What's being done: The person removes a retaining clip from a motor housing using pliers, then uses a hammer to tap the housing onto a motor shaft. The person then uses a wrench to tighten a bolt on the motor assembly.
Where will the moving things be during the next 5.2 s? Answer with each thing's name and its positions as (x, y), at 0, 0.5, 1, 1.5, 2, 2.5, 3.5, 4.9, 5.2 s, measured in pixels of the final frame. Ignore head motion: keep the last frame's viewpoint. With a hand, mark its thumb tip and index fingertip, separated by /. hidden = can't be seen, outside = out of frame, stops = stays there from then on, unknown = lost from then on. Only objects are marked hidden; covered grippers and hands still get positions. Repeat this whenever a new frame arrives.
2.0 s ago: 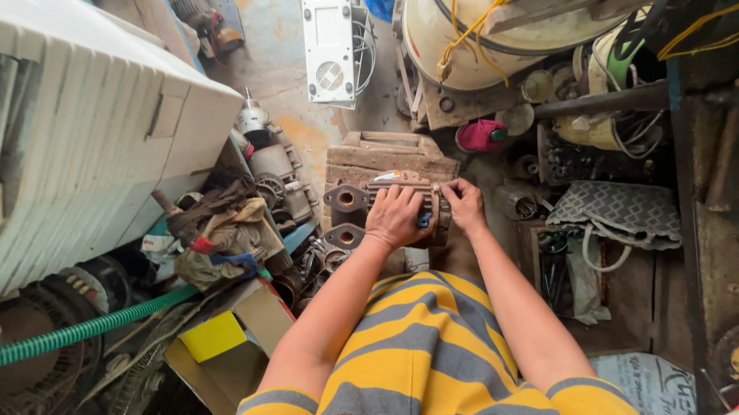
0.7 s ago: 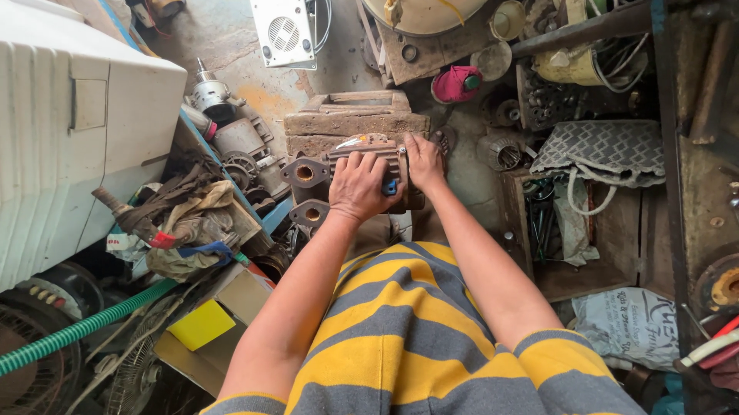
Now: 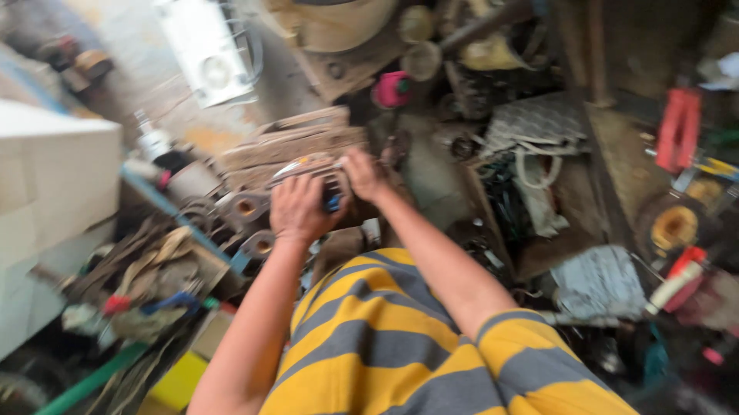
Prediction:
left hand: (351, 194)/(325, 174) (347, 199)/(319, 178) (348, 198)/(322, 177) (334, 190)/(321, 178) (331, 189)/(319, 179) (332, 187)/(320, 177) (325, 181)/(316, 167) (326, 183)/(314, 173) (323, 187)/(314, 181)
right hand: (331, 142)/(331, 140) (636, 35)/(644, 35) (614, 59)/(618, 54) (357, 210)/(356, 202) (350, 206)/(352, 199) (349, 189)/(357, 198) (350, 190)/(350, 186) (350, 189)/(354, 191) (359, 186)/(362, 185)

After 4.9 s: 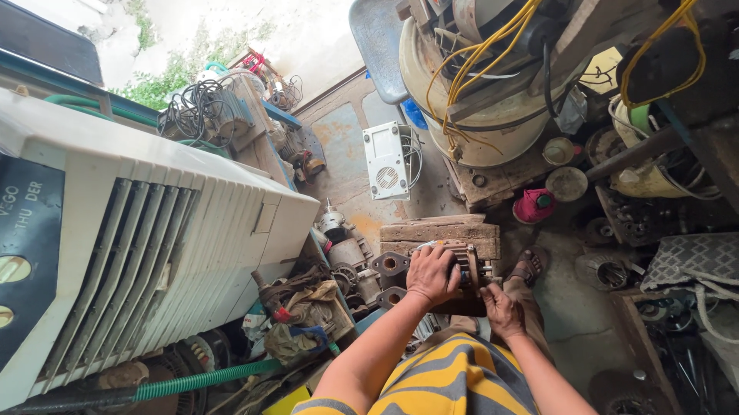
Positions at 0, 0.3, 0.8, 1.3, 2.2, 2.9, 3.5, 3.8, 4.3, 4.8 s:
left hand: (458, 268)/(449, 259) (455, 272)/(448, 265) (458, 274)/(445, 269) (454, 281)/(446, 280) (472, 282)/(450, 283) (473, 284)/(451, 284) (473, 284)/(451, 285) (472, 282)/(451, 283) (472, 280)/(450, 283) (467, 280)/(448, 277)
right hand: (478, 280)/(482, 285) (488, 278)/(491, 279) outside outside (476, 265)/(471, 257) (473, 261)/(472, 256) (471, 252)/(475, 253) (470, 255)/(473, 254) (469, 258)/(473, 251) (467, 261)/(471, 249)

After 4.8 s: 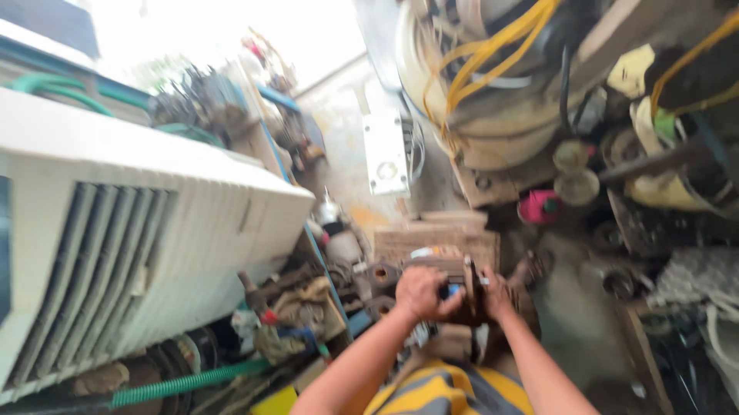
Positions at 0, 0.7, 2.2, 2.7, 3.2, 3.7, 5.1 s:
brown ribbed pump motor with blue handle: (427, 286) (426, 279) (431, 291) (436, 292) (433, 293) (435, 303) (433, 313)
left hand: (463, 292)/(443, 287) (462, 290)/(441, 290) (384, 277)/(385, 270) (387, 279)/(391, 272) (391, 271)/(396, 275) (391, 284)/(403, 293) (395, 296)/(408, 312)
right hand: (464, 270)/(469, 258) (464, 268)/(470, 261) (483, 281)/(481, 270) (480, 273)/(479, 273) (471, 271)/(478, 276) (479, 278)/(480, 288) (469, 282)/(474, 288)

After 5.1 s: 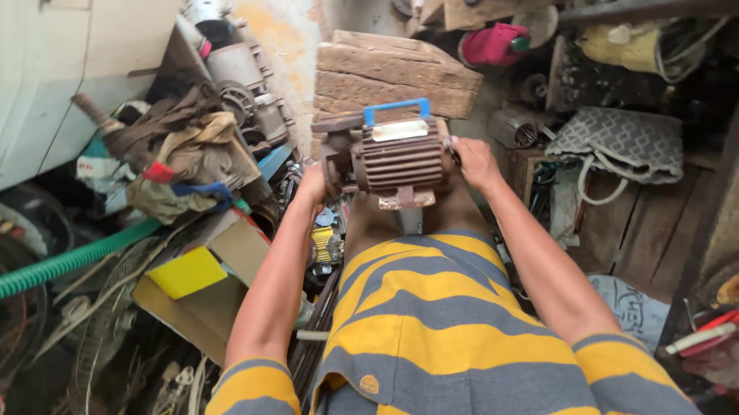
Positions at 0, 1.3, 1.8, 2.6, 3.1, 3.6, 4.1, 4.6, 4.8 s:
brown ribbed pump motor with blue handle: (387, 159) (378, 143) (374, 143) (373, 146) (361, 139) (360, 140) (392, 142) stops
wooden-handled hammer: hidden hidden (556, 171) (481, 133) (650, 131) outside stops
left hand: (339, 137)/(352, 156) (315, 134)/(314, 125) (312, 132)/(325, 132) (314, 139)/(324, 138) (300, 133)/(322, 125) (317, 143)/(323, 133) (341, 140)/(333, 123) (342, 132)/(341, 128) (343, 132)/(341, 130)
right hand: (442, 126)/(439, 133) outside (557, 181)/(527, 181) (473, 138)/(458, 153) (624, 160)/(651, 152) (704, 105)/outside (450, 120)/(448, 112) (444, 118)/(444, 120) (438, 115)/(439, 120)

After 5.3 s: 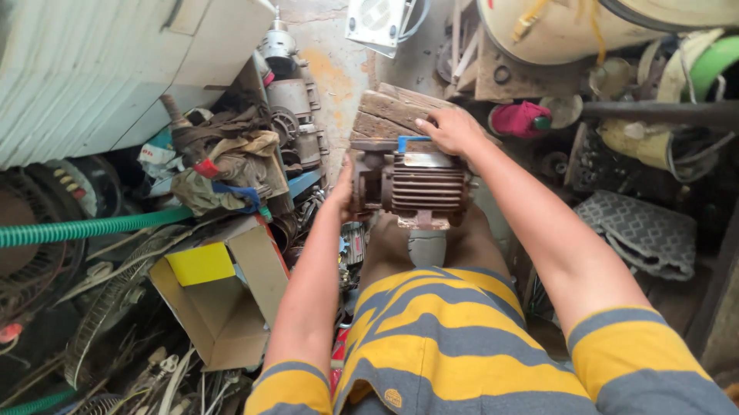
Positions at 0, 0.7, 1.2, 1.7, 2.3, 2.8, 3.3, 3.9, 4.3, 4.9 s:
brown ribbed pump motor with blue handle: (413, 184) (405, 209) (399, 189) (396, 191) (405, 188) (407, 193) (405, 193) (404, 200) (404, 200) (397, 193)
red-handled pliers: outside outside outside outside outside outside outside outside outside (642, 347)
left hand: (347, 134)/(382, 170) (384, 183)/(366, 161) (365, 159)/(366, 128) (366, 143)/(368, 144) (369, 144)/(366, 144) (372, 149)/(371, 145) (368, 152)/(370, 136) (356, 209)/(345, 198) (351, 223)/(344, 217) (338, 161)/(340, 160)
right hand: (395, 113)/(412, 117) (414, 194)/(433, 206) (398, 184)/(408, 191) (392, 142)/(403, 126) (425, 107)/(427, 103) unknown

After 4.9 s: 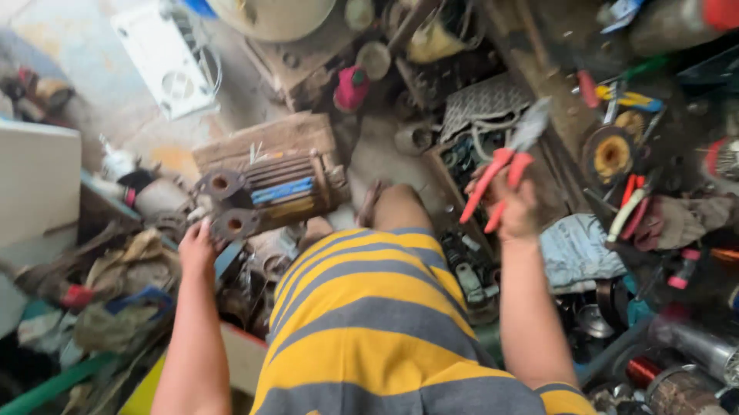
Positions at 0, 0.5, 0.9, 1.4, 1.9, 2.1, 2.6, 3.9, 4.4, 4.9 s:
red-handled pliers: (509, 164) (353, 190) (367, 184) (343, 200) (344, 196) (343, 197) (345, 194) (347, 199) (355, 206) (349, 212)
left hand: (207, 206)/(212, 207) (223, 196)/(219, 181) (227, 196)/(226, 182) (231, 187)/(229, 176) (233, 189)/(228, 177) (233, 187)/(229, 177) (229, 186)/(227, 176) (225, 190)/(229, 184) stops
right hand: (511, 173)/(498, 158) (353, 214)/(360, 202) (352, 192)/(356, 189) (330, 207)/(332, 196) (331, 213)/(340, 194) (331, 215)/(336, 204) (333, 214)/(340, 206) (337, 217)/(341, 210) (353, 231)/(346, 221) (345, 237)/(348, 220)

